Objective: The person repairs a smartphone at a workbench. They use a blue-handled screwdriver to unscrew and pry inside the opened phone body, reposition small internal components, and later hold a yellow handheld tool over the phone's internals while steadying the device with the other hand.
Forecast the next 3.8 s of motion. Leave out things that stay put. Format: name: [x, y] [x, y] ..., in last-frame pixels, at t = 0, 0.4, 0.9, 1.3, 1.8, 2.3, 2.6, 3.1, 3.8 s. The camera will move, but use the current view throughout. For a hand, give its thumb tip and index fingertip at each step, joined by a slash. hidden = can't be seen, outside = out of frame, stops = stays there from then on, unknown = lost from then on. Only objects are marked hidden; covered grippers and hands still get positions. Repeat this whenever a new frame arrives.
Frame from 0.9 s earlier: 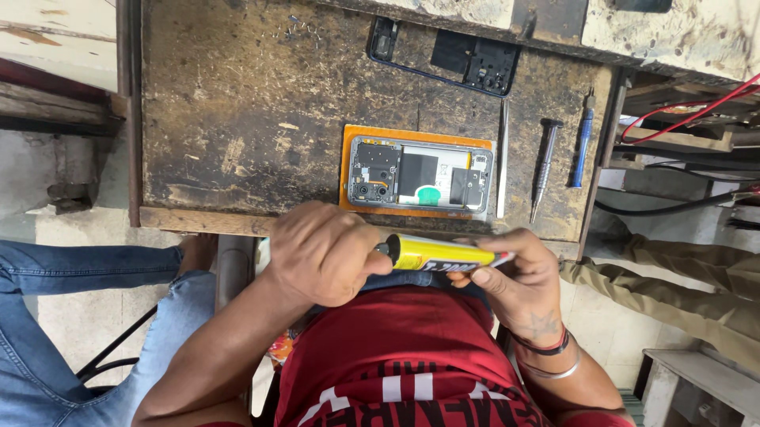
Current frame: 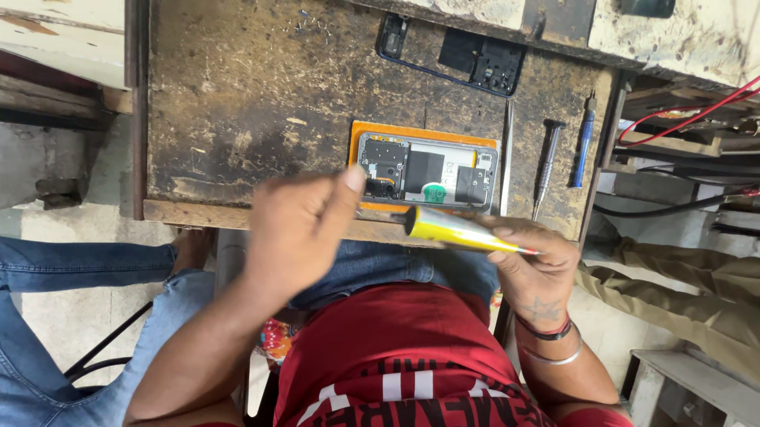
yellow glue tube: [463, 234] [468, 169] [435, 147] [433, 143] [437, 136] [446, 138] [458, 140] [483, 146] [517, 155]
small black glue cap: [322, 159] [297, 128] stops
left hand: [355, 177]/[325, 222] [323, 125]/[296, 123] [316, 134]/[302, 118] [315, 132]/[299, 114] stops
right hand: [490, 253]/[498, 236] [498, 186]/[506, 162] [463, 157]/[469, 137] [462, 150]/[467, 131] [465, 141]/[472, 128] [471, 143]/[480, 129] [486, 146]/[497, 136] [514, 155]/[519, 144] [550, 162]/[553, 151]

